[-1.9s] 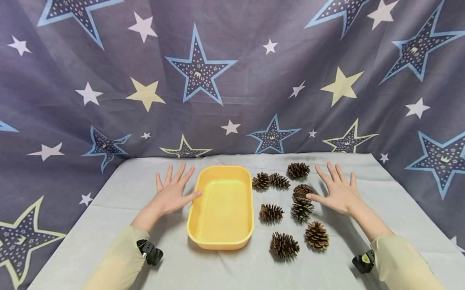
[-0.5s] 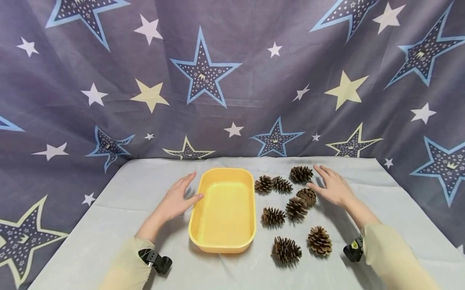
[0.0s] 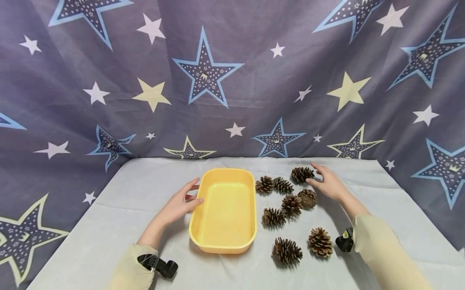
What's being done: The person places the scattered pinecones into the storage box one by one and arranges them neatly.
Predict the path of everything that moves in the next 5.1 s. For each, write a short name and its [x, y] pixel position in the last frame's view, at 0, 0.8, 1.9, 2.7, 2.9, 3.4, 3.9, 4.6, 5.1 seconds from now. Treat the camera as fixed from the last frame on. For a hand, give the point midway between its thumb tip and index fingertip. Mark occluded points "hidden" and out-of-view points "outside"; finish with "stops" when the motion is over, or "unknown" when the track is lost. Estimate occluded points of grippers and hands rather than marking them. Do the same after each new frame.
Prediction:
brown pinecone: [302, 175] [302, 174] [303, 170] [296, 164] [289, 164] [279, 164] [270, 165] [254, 166] [241, 171]
right hand: [303, 170] [301, 170] [300, 168] [292, 162] [285, 161] [276, 161] [267, 162] [249, 163] [236, 168]

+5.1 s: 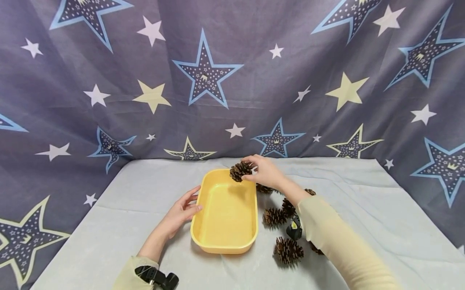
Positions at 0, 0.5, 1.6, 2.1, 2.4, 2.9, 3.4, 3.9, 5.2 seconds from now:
brown pinecone: [241, 171] [233, 177] [220, 183] [218, 183] stops
right hand: [236, 169] [229, 173] [214, 181] [210, 182] [208, 183] [208, 183] [211, 181] [219, 180] [249, 176]

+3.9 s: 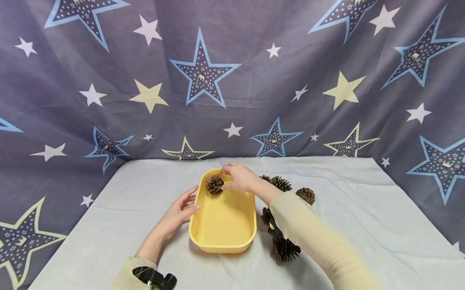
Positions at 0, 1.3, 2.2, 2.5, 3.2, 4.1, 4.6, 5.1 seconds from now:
right hand: [217, 180] [247, 176] [269, 176] [274, 174] [284, 181] [279, 185] [281, 182] [282, 180]

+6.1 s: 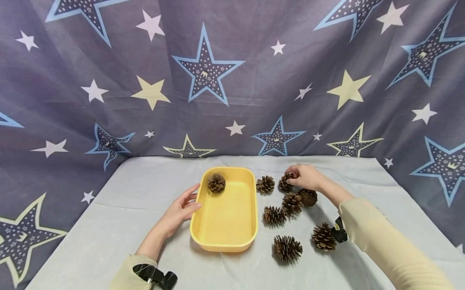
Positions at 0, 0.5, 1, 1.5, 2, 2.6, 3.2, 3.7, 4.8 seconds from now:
brown pinecone: [287, 183] [286, 182] [286, 180] [285, 177] [280, 171] [269, 169] [254, 169] [242, 176] [234, 181]
right hand: [281, 177] [279, 178] [277, 179] [277, 175] [272, 169] [261, 165] [246, 166] [233, 173] [225, 179]

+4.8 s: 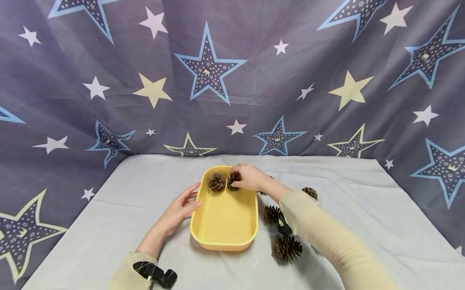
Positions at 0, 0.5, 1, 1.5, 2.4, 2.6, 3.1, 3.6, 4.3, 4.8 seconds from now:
brown pinecone: [266, 186] [266, 186] [266, 186] [266, 186] [266, 186] [268, 183] [267, 183] [267, 182] [270, 177] [269, 173]
right hand: [226, 178] [227, 175] [233, 172] [248, 168] [261, 177] [261, 179] [260, 181] [260, 181] [262, 176] [259, 172]

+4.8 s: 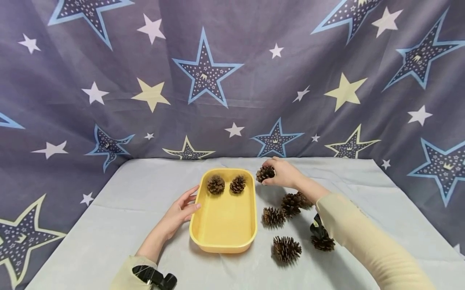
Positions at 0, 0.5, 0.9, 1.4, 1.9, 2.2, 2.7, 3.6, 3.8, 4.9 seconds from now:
brown pinecone: [266, 173] [263, 170] [256, 171] [244, 175] [235, 184] [228, 189] [221, 194] [213, 201] stops
right hand: [258, 174] [254, 170] [247, 170] [235, 174] [225, 184] [219, 189] [213, 195] [206, 203] [206, 203] [222, 188]

